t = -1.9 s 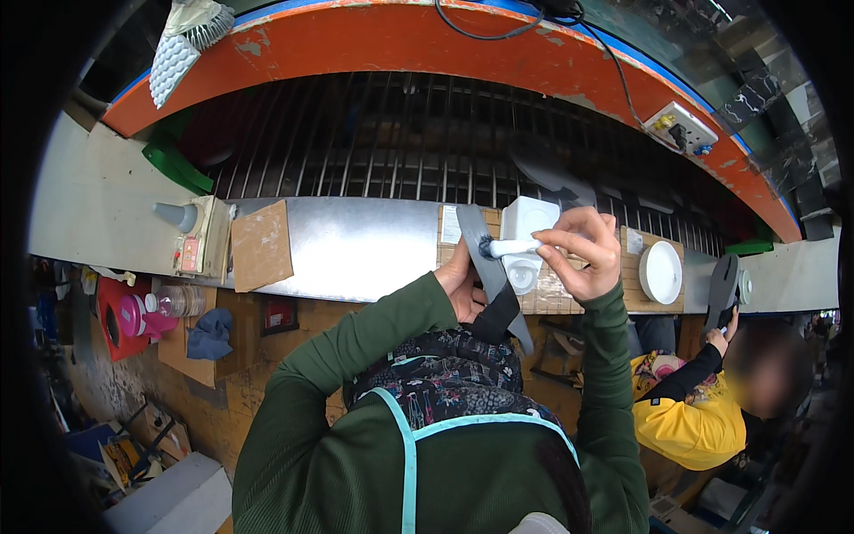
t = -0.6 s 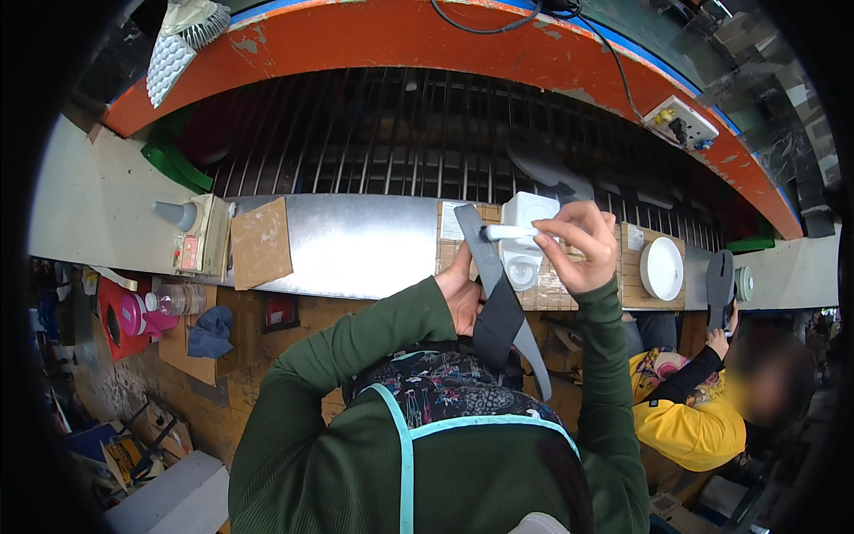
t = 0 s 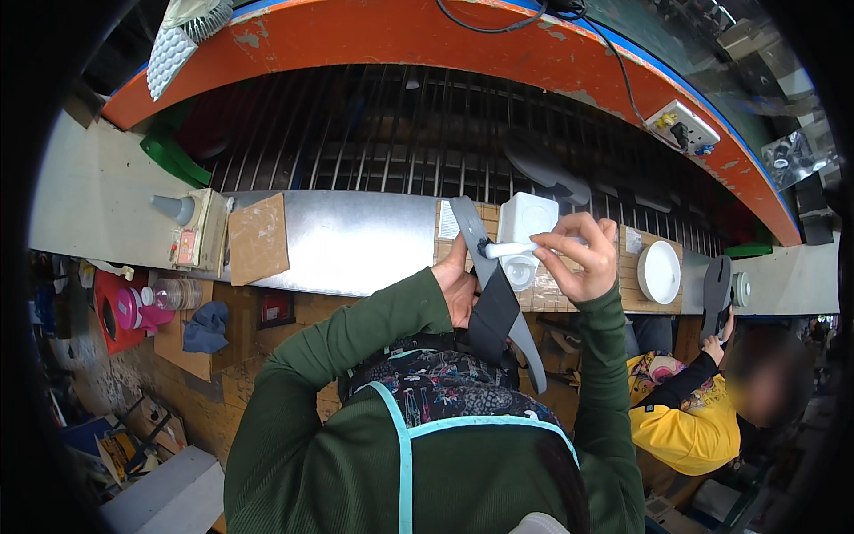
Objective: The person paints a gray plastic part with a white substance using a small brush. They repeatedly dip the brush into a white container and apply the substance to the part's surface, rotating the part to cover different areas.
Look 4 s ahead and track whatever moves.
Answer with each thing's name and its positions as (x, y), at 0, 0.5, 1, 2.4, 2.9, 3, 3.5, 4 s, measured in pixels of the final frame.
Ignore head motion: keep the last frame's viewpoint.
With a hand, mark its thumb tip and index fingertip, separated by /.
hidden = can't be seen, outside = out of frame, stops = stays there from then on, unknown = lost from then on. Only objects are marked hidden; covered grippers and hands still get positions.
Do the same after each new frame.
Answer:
gray sandal with black strap: (496, 290) (500, 287) (496, 283) (505, 292) (466, 266) (461, 246) (469, 205) (401, 217)
small white brush: (519, 248) (523, 237) (523, 249) (516, 237) (545, 282) (599, 279) (556, 319) (535, 300)
left hand: (458, 220)/(507, 279) (466, 218)/(509, 279) (463, 213)/(507, 272) (494, 239)/(515, 262) (421, 210)/(453, 215) (401, 191)/(443, 196) (444, 230)/(419, 178) (366, 216)/(373, 191)
right hand: (542, 253)/(541, 239) (545, 244)/(547, 229) (541, 253)/(543, 239) (531, 242)/(532, 228) (564, 288)/(564, 274) (586, 288)/(588, 262) (517, 314)/(548, 275) (534, 300)/(536, 300)

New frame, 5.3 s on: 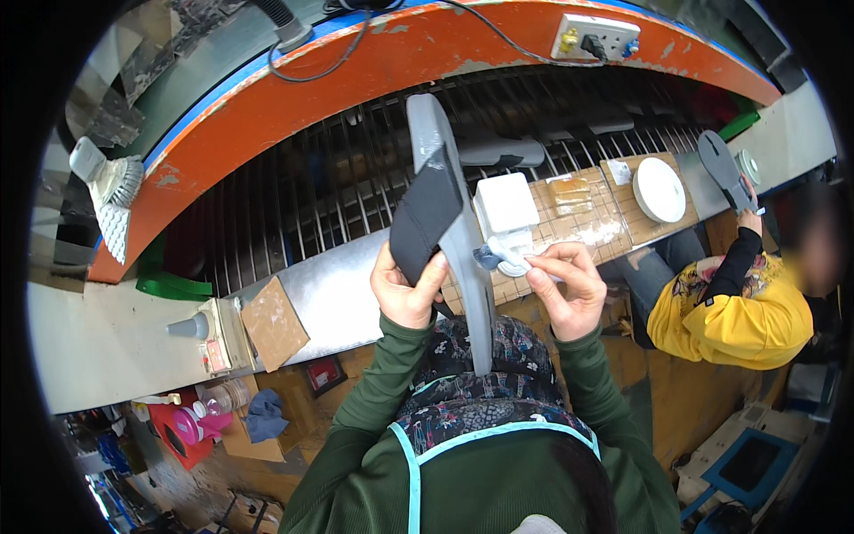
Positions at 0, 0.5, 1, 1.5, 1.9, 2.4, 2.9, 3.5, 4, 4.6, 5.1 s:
gray sandal with black strap: (451, 227) (462, 240) (463, 236) (459, 241) (455, 240) (447, 235) (443, 236) (449, 245) (433, 224) (440, 224) (453, 226)
small white brush: (518, 260) (509, 218) (518, 186) (512, 202) (508, 214) (500, 232) (500, 251) (491, 239) (511, 280) (507, 265) (509, 236)
left hand: (442, 253)/(422, 238) (457, 278)/(440, 259) (458, 276)/(441, 262) (455, 279)/(438, 264) (451, 278)/(434, 261) (440, 277)/(421, 249) (433, 270)/(417, 244) (423, 268)/(410, 213) (436, 251)/(406, 220) (460, 268)/(424, 233) (466, 272)/(437, 235)
right hand: (527, 274)/(530, 254) (521, 232)/(524, 214) (533, 205)/(540, 184) (531, 216)/(533, 193) (529, 224)/(531, 203) (523, 238)/(524, 219) (518, 254)/(515, 237) (501, 251)/(497, 236) (520, 294)/(515, 282) (517, 276)/(518, 262) (527, 248)/(528, 233)

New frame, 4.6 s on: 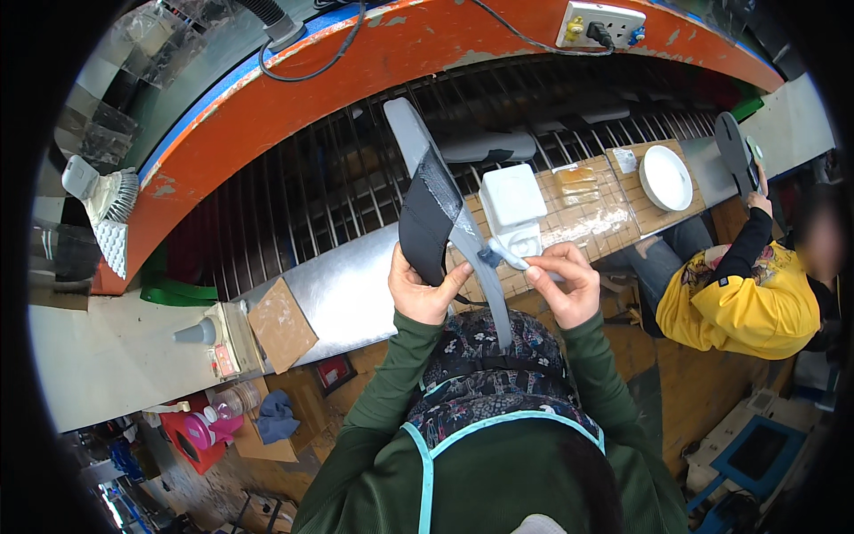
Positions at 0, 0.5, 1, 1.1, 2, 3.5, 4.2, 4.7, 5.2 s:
gray sandal with black strap: (447, 220) (461, 222) (468, 215) (469, 214) (452, 213) (437, 231) (398, 231) (405, 231) (409, 223)
small white brush: (516, 260) (518, 232) (526, 226) (527, 227) (522, 262) (512, 261) (512, 276) (503, 258) (515, 268)
left hand: (469, 265)/(431, 231) (475, 269)/(444, 233) (477, 267)/(448, 231) (477, 268)/(447, 229) (463, 258)/(431, 216) (438, 249)/(406, 215) (426, 255)/(372, 228) (438, 262)/(386, 234) (433, 247)/(386, 220)
right hand: (527, 272)/(527, 257) (536, 243)/(537, 228) (546, 234)/(546, 215) (546, 235)/(546, 217) (537, 268)/(537, 250) (523, 280)/(517, 270) (532, 286)/(528, 271) (520, 268)/(520, 252) (530, 274)/(530, 261)

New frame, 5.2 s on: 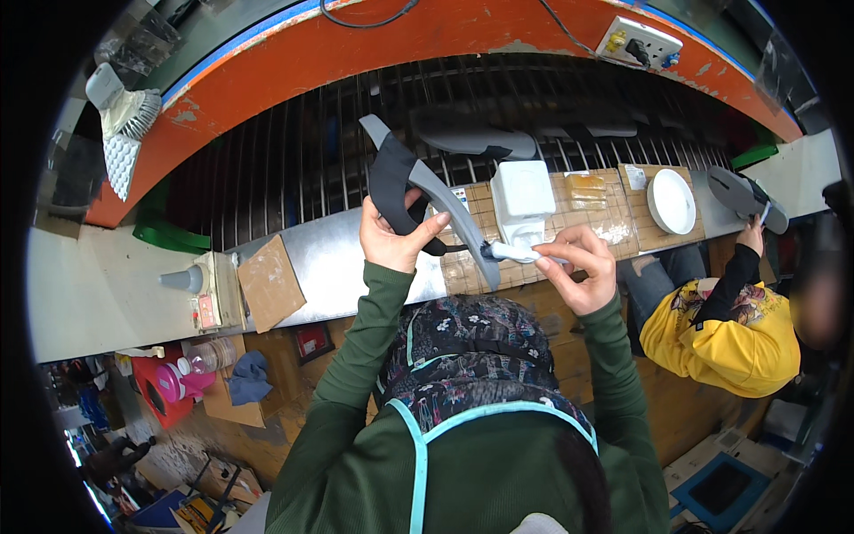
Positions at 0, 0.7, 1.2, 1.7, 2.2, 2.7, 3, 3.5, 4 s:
gray sandal with black strap: (426, 194) (451, 223) (468, 232) (470, 247) (394, 215) (395, 210) (408, 212) (404, 233) (376, 236)
small white brush: (523, 254) (521, 242) (508, 233) (504, 240) (470, 278) (445, 299) (448, 231) (456, 148) (438, 150)
left hand: (446, 221)/(403, 187) (444, 212)/(439, 209) (449, 219)/(464, 223) (451, 235)/(468, 247) (411, 277)/(393, 217) (377, 246)/(389, 204) (385, 224)/(404, 200) (371, 242)/(394, 225) (341, 263)/(363, 250)
right hand: (537, 262)/(539, 249) (536, 251)/(536, 235) (527, 238)/(525, 222) (526, 240)/(521, 224) (488, 284)/(488, 269) (463, 298)/(460, 281) (464, 241)/(465, 225) (463, 165)/(468, 154) (451, 159)/(452, 145)

